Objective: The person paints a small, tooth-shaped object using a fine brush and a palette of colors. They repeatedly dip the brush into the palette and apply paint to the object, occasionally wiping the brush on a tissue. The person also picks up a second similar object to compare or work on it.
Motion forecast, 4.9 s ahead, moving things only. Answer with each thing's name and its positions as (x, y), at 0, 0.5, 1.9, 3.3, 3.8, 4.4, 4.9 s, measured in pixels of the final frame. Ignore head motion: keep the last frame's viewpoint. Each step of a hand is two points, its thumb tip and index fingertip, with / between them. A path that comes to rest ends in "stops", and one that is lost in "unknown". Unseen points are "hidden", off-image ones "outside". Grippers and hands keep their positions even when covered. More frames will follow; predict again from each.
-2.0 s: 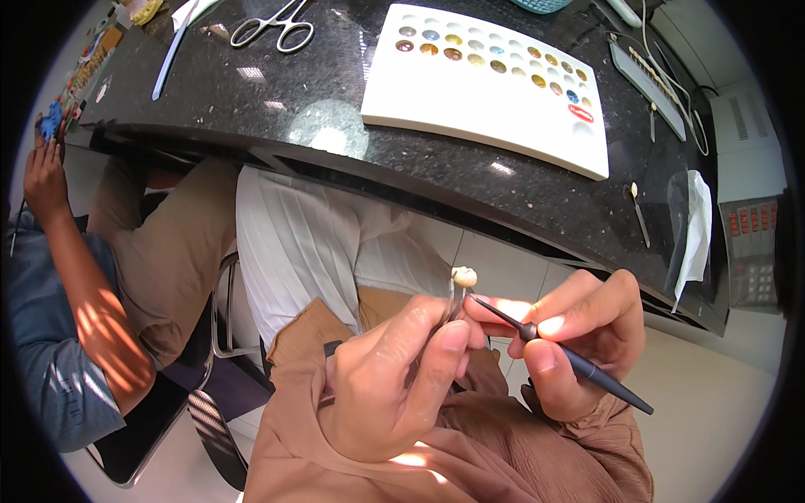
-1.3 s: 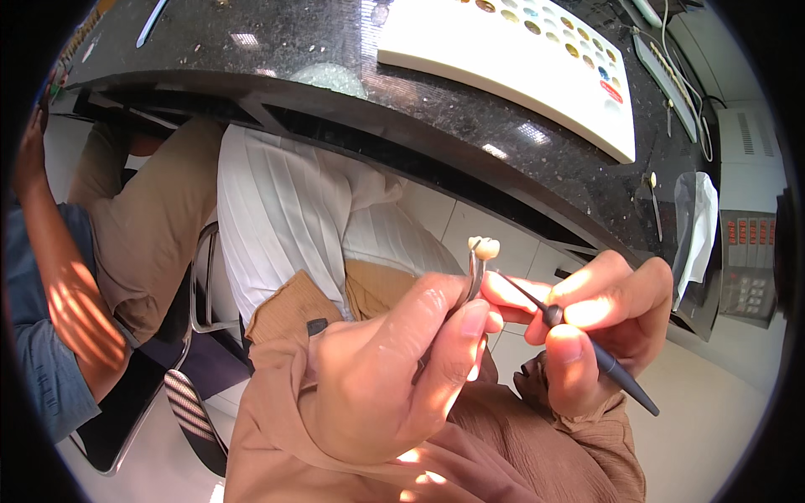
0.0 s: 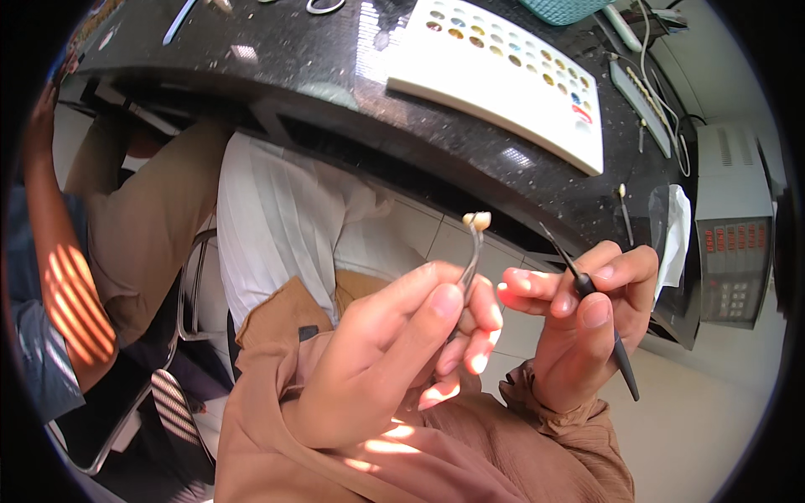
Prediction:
fine dark-handled brush: (596, 306) (646, 258) (680, 131) (666, 117) (679, 119) (615, 311) (595, 299)
metal tweezers: (465, 287) (457, 277) (499, 216) (489, 198) (473, 190) (513, 290) (501, 309)
small ivory tooth crown: (477, 220) (462, 222) (505, 191) (499, 179) (477, 152) (523, 225) (515, 233)
left hand: (449, 284)/(490, 318) (440, 271)/(456, 309) (499, 214)/(514, 235) (486, 196)/(509, 213) (469, 175)/(490, 220) (512, 286)/(515, 318) (494, 285)/(527, 296)
right hand: (607, 292)/(603, 267) (621, 226)/(640, 207) (617, 114)/(630, 93) (601, 107)/(613, 85) (669, 111)/(659, 108) (589, 319)/(626, 280) (554, 307)/(600, 275)

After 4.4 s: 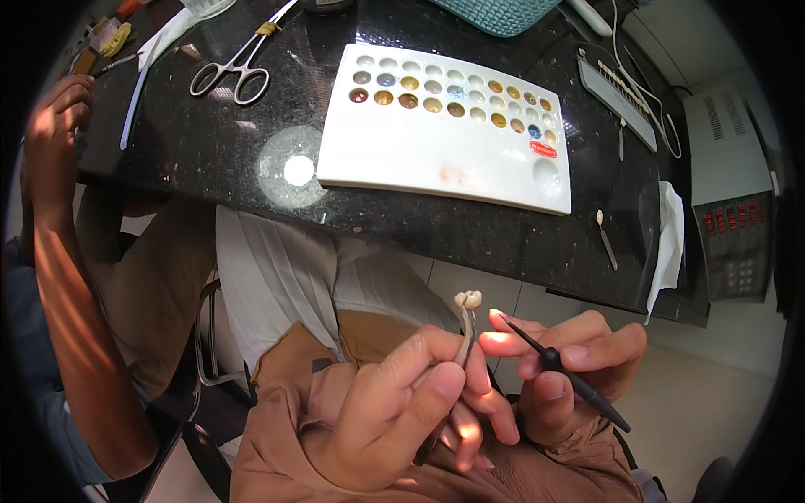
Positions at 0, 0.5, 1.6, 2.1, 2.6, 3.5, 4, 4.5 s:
fine dark-handled brush: (566, 375) (551, 357) stops
left hand: (449, 370)/(469, 382) (440, 363)/(489, 350) (446, 376)/(491, 338) (446, 378)/(493, 344) (456, 366)/(476, 381) (436, 349)/(467, 377) (444, 345)/(478, 389) (461, 362)/(482, 355)
right hand: (539, 383)/(581, 343) (511, 366)/(557, 334) (503, 377)/(550, 341) (506, 375)/(548, 340) (509, 377)/(549, 339) (520, 372)/(553, 335) (541, 371)/(556, 335) (552, 371)/(560, 334)

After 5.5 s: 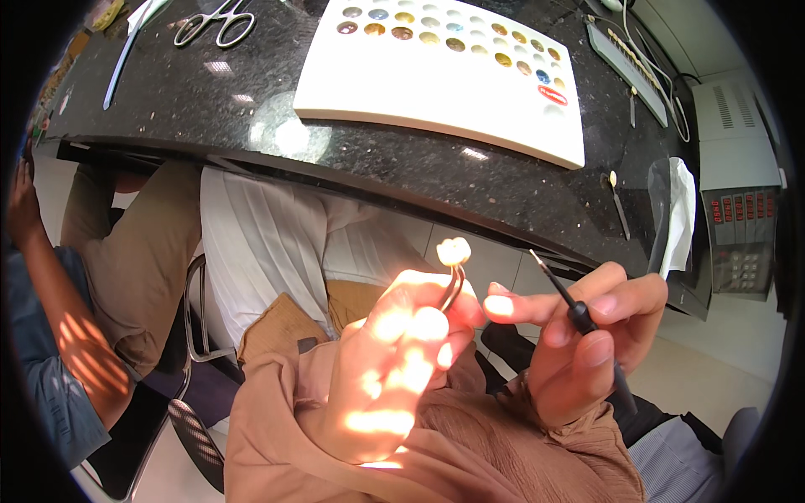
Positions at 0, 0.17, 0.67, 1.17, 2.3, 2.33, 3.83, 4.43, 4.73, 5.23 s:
fine dark-handled brush: (589, 329) (552, 336) (545, 328) (541, 338) (544, 327) (545, 326) (568, 357) (553, 381) (553, 391) (509, 378)
metal tweezers: (449, 298) (447, 287) (454, 296) (454, 295) (455, 291) (455, 290) (437, 301) (432, 301) (428, 300) hidden
small ivory tooth crown: (453, 251) (450, 225) (455, 235) (458, 238) (455, 236) (456, 235) (452, 312) (448, 319) (445, 317) (413, 294)
left hand: (425, 313)/(464, 307) (431, 315)/(473, 308) (441, 307)/(482, 293) (466, 275)/(490, 259) (455, 311)/(493, 296) (457, 312)/(495, 296) (434, 316)/(466, 290) (422, 313)/(463, 292) (420, 316)/(453, 289) (422, 303)/(429, 282)
right hand: (586, 346)/(593, 302) (531, 350)/(571, 305) (509, 348)/(559, 304) (525, 350)/(561, 308) (529, 346)/(567, 302) (532, 343)/(571, 301) (559, 366)/(569, 318) (544, 383)/(564, 349) (550, 401)/(568, 365) (483, 397)/(522, 353)

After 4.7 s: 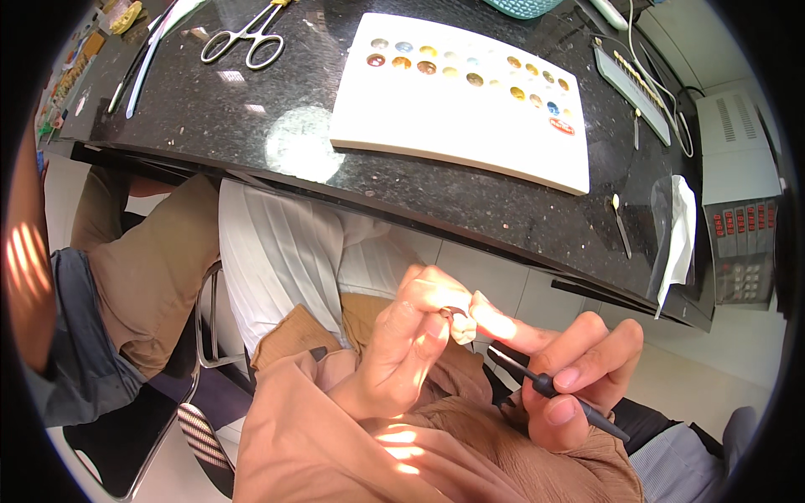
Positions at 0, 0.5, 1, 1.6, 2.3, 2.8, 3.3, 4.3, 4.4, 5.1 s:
fine dark-handled brush: (560, 394) (520, 382) (504, 395) (502, 392) (512, 402) (537, 390) (516, 390) (505, 387) stops
metal tweezers: (448, 313) hidden hidden hidden (419, 315) (419, 322) (405, 318) stops
small ivory tooth crown: (463, 328) (434, 307) (423, 311) (424, 313) (431, 330) (430, 342) (409, 340) (414, 336) stops
left hand: (440, 327)/(470, 303) (442, 316)/(449, 297) (434, 318)/(446, 296) (429, 326)/(438, 299) (432, 321)/(443, 301) (424, 333)/(412, 314) (174, 157)/(190, 128) (346, 261)/(366, 247) (366, 273)/(387, 260) (399, 294)/(422, 286)
right hand: (557, 402)/(573, 370) (497, 399)/(532, 359) (473, 412)/(514, 383) (470, 413)/(508, 385) (486, 422)/(521, 392) (535, 405)/(548, 348) (497, 402)/(514, 359) (475, 400)/(501, 363) stops

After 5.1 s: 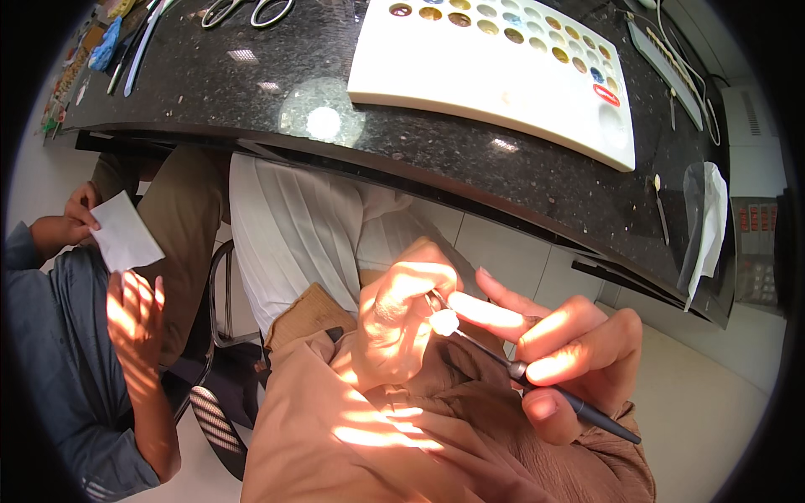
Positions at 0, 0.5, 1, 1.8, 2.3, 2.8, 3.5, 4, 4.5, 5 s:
fine dark-handled brush: (546, 387) (548, 387) (546, 390) (550, 363) (515, 354) (469, 423) (435, 455) (442, 454) (448, 450) (441, 444)
metal tweezers: (434, 299) (435, 299) (436, 299) hidden hidden (374, 383) (364, 389) (367, 389) stops
small ivory tooth crown: (444, 322) (445, 322) (443, 322) (435, 293) (383, 362) (374, 395) (368, 402) (371, 401) stops
left hand: (425, 275)/(450, 267) (427, 278)/(457, 272) (427, 280)/(458, 279) (424, 288)/(460, 288) (378, 362)/(398, 368) (359, 387)/(390, 382) (355, 394)/(379, 383) stops
right hand: (512, 401)/(541, 356) (526, 410)/(549, 362) (520, 416)/(546, 365) (518, 373)/(545, 333) (479, 388)/(498, 346) (435, 437)/(460, 405) (399, 451)/(424, 437) (405, 448)/(433, 436) (413, 448)/(445, 428) (414, 458)/(423, 428)

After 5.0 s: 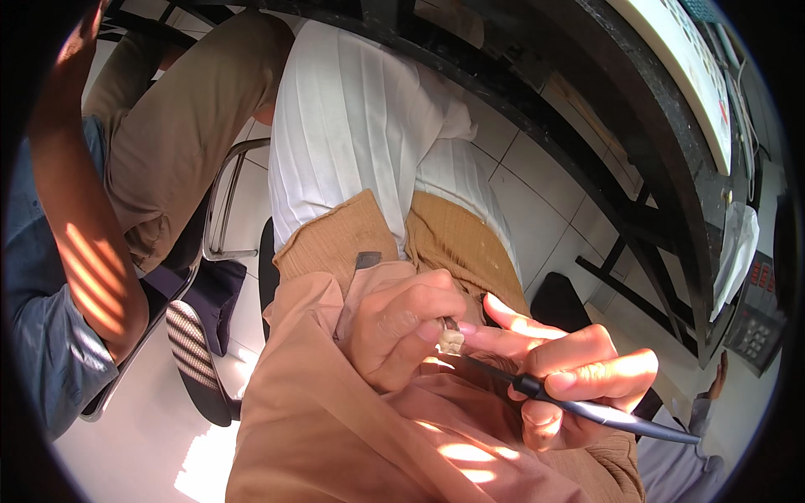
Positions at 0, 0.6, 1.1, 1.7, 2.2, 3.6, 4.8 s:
fine dark-handled brush: (569, 401) (568, 399) (569, 399) (564, 403) (588, 393) (575, 393) (583, 388)
small ivory tooth crown: (450, 341) (452, 340) (453, 341) (451, 339) (462, 329) (459, 331) (456, 331)
left hand: (435, 328)/(450, 319) (436, 325)/(460, 314) (439, 327)/(462, 310) (433, 323)/(456, 309) (444, 317)/(460, 297) (446, 323)/(460, 296) (439, 318)/(452, 299)
right hand: (517, 423)/(554, 380) (513, 426)/(550, 384) (513, 423)/(553, 380) (514, 425)/(560, 380) (528, 418)/(583, 375) (514, 418)/(564, 377) (523, 412)/(572, 369)

